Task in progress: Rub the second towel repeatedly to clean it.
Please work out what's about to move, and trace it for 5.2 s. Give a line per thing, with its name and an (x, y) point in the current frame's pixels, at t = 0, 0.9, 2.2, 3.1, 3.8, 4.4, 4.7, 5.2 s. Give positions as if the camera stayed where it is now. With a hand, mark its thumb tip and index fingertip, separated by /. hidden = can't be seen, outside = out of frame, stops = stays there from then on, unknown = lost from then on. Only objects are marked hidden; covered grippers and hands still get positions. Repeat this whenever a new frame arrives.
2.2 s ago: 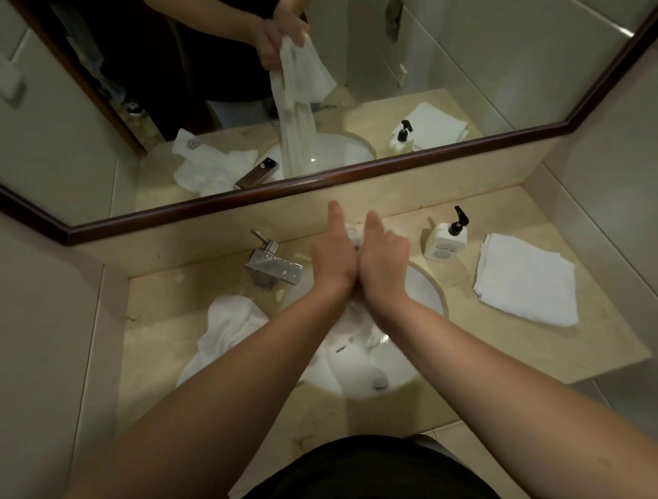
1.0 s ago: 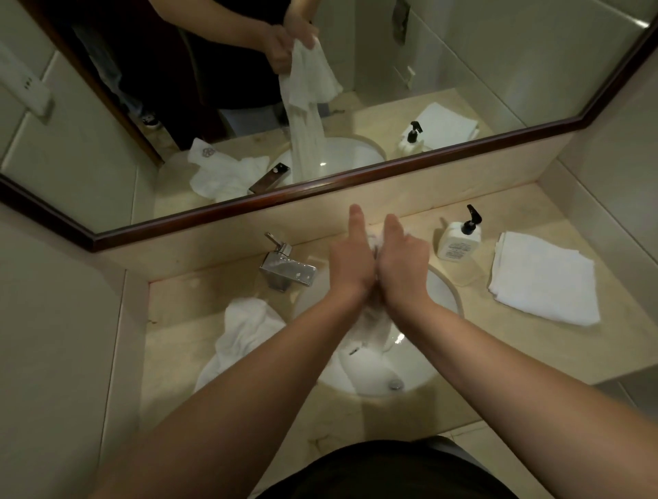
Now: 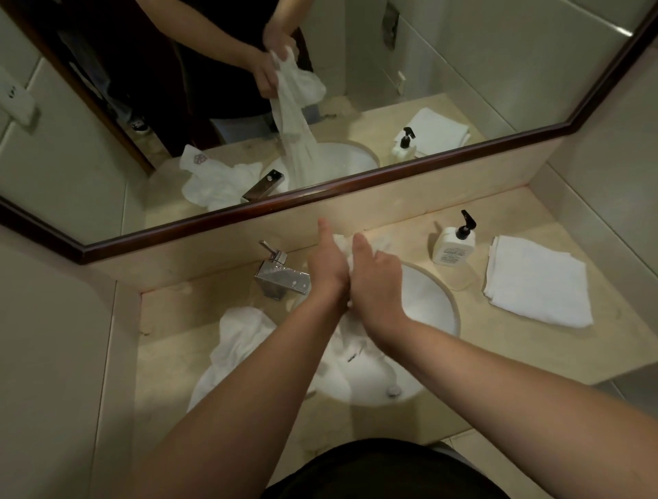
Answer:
wet white towel: (352, 329) (359, 322) (361, 330) (374, 308) (374, 327) (369, 320) (369, 318) (369, 324)
left hand: (333, 215)/(359, 249) (333, 218)/(366, 250) (347, 237)/(373, 272) (344, 251)/(361, 279) (353, 305)/(339, 313) (352, 326)/(342, 330) (347, 324)/(345, 329) (343, 318)/(334, 332)
right hand: (362, 232)/(348, 256) (372, 217)/(357, 248) (376, 251)/(360, 273) (394, 244)/(391, 275) (388, 304)/(391, 304) (379, 323)/(389, 321) (378, 324)/(388, 325) (386, 312)/(389, 312)

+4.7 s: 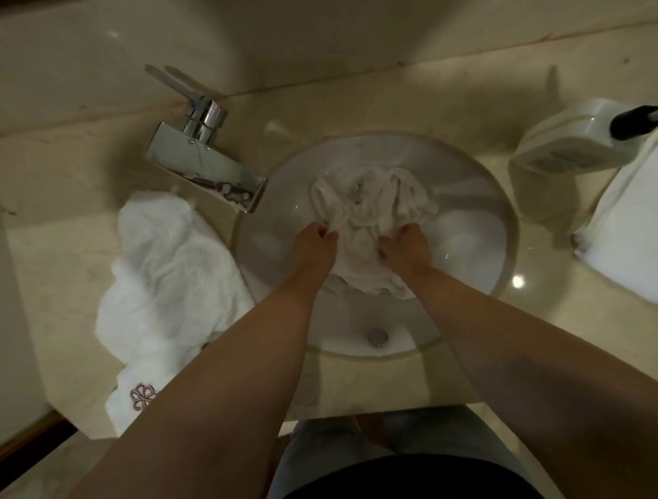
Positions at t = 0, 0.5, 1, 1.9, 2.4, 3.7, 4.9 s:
wet white towel: (368, 228) (365, 253) (359, 317) (467, 392) (513, 431) (474, 415) (425, 471)
left hand: (334, 235)/(329, 241) (325, 238)/(310, 250) (227, 224)/(255, 224) (375, 198)/(427, 262) (466, 167)/(493, 243) (499, 149)/(501, 262) (426, 202)/(483, 296)
right hand: (380, 240)/(394, 239) (396, 243)/(401, 241) (513, 274)/(474, 306) (594, 243)/(571, 289) (657, 323)/(573, 453) (600, 165)/(527, 279) (511, 340)/(424, 399)

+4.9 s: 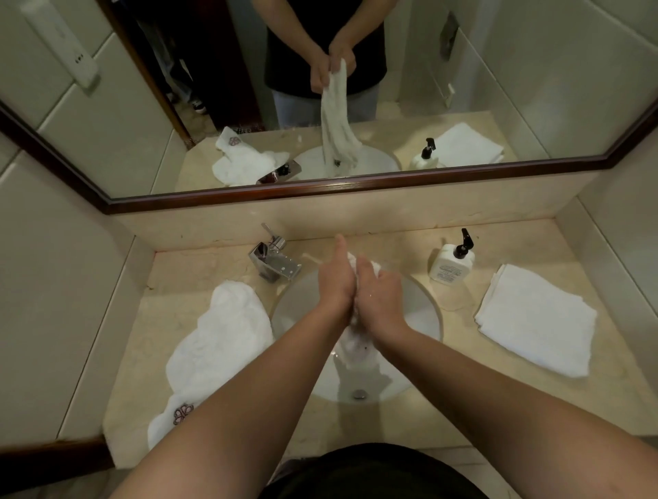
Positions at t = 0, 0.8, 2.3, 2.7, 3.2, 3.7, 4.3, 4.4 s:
wet white towel: (355, 334) (344, 338) (353, 331) (367, 309) (350, 328) (375, 305) (383, 298) (384, 304)
left hand: (346, 234)/(368, 267) (332, 244)/(355, 274) (333, 235)/(357, 266) (345, 230)/(368, 264) (332, 221)/(362, 252) (361, 226)/(382, 268) (369, 218)/(386, 256) (369, 214)/(387, 253)
right hand: (361, 255)/(348, 284) (351, 261)/(336, 286) (362, 240)/(346, 265) (375, 221)/(362, 249) (353, 238)/(340, 265) (392, 221)/(376, 247) (401, 217)/(385, 240) (409, 213)/(396, 235)

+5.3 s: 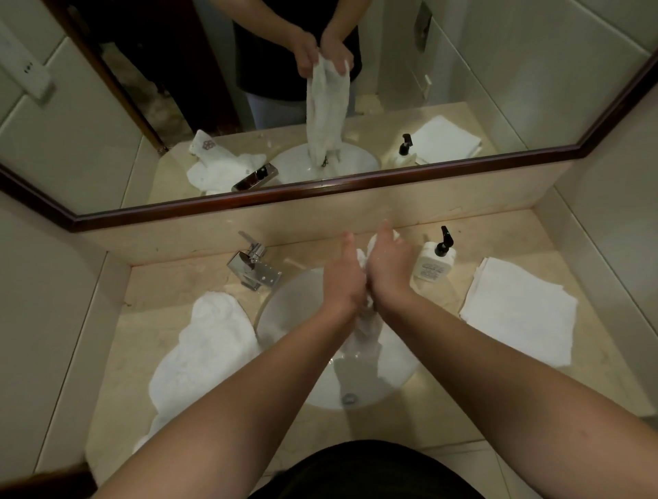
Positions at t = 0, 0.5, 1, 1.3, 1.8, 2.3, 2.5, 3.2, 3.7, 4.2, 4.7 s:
wet white towel: (368, 319) (349, 334) (343, 326) (318, 333) (303, 333) (323, 344) (328, 333) (330, 332) (329, 330) (316, 338) (314, 286)
left hand: (344, 227)/(373, 265) (317, 227)/(357, 255) (314, 233)/(350, 268) (297, 241)/(324, 270) (271, 271)/(292, 289) (293, 331)/(285, 320) (299, 310)/(291, 311) (312, 336)/(306, 336) (311, 334)/(301, 340) (272, 292)/(272, 308) (274, 241)/(289, 269)
right hand: (383, 220)/(369, 243) (349, 240)/(337, 269) (351, 230)/(336, 264) (338, 238)/(319, 269) (337, 274)/(329, 303) (354, 332)/(368, 325) (363, 314)/(364, 317) (338, 337)/(353, 334) (339, 337)/(345, 344) (366, 302)/(364, 316) (334, 225)/(325, 242)

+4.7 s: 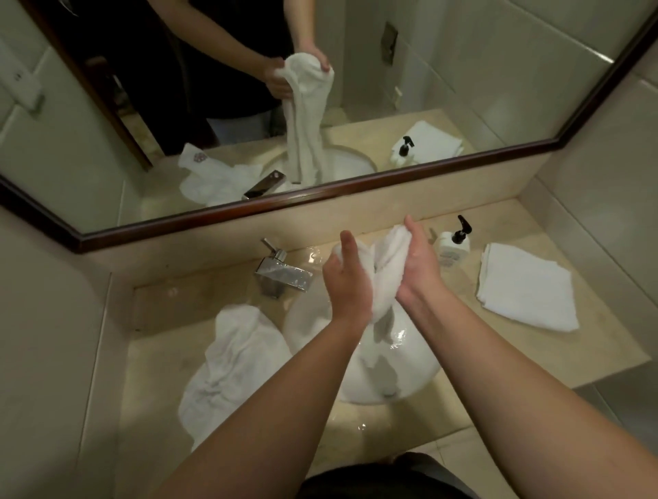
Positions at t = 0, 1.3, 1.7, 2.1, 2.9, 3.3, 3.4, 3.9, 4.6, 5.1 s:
wet white towel: (385, 273) (375, 301) (392, 298) (402, 284) (390, 292) (399, 281) (390, 287) (394, 274) (388, 293) (386, 298)
left hand: (345, 232)/(361, 258) (339, 216)/(366, 237) (354, 217)/(382, 243) (365, 210)/(395, 239) (357, 210)/(389, 231) (365, 207)/(392, 237) (354, 201)/(385, 228) (368, 198)/(394, 231) (358, 208)/(382, 235) (353, 215)/(380, 239)
right hand: (397, 212)/(382, 231) (374, 230)/(368, 251) (378, 216)/(371, 246) (391, 206)/(384, 230) (385, 207)/(374, 234) (392, 196)/(383, 228) (386, 193)/(378, 225) (393, 195)/(382, 228) (385, 198)/(372, 230) (380, 204)/(370, 236)

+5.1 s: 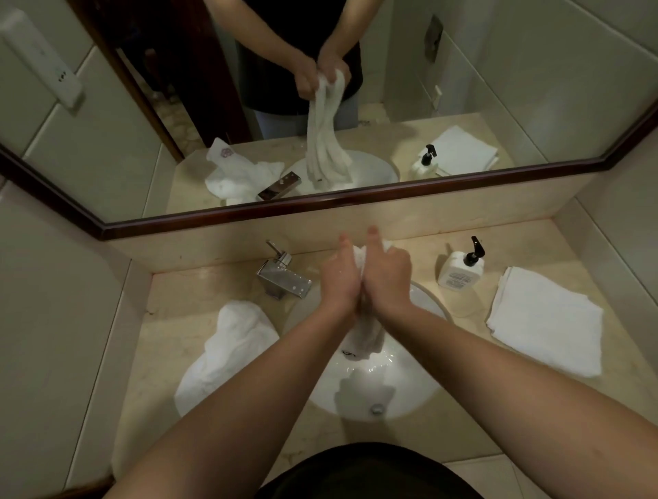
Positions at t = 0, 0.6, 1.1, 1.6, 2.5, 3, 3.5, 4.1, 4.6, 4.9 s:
wet white towel: (364, 324) (368, 316) (352, 331) (351, 332) (363, 342) (362, 346) (361, 340) (367, 333) (382, 291) (370, 275)
left hand: (342, 234)/(367, 261) (346, 238)/(370, 264) (338, 237)/(364, 262) (337, 241)/(366, 265) (343, 330)/(324, 330) (343, 333)/(333, 338) (338, 343)/(337, 349) (320, 297)/(317, 307) (357, 261)/(351, 277) (331, 223)/(351, 240)
right hand: (369, 226)/(355, 258) (375, 227)/(360, 258) (361, 234)/(346, 267) (358, 233)/(346, 270) (377, 320)/(397, 314) (380, 326)/(393, 330) (385, 338)/(388, 352) (408, 302)/(407, 320) (401, 244)/(395, 255) (385, 233)/(376, 240)

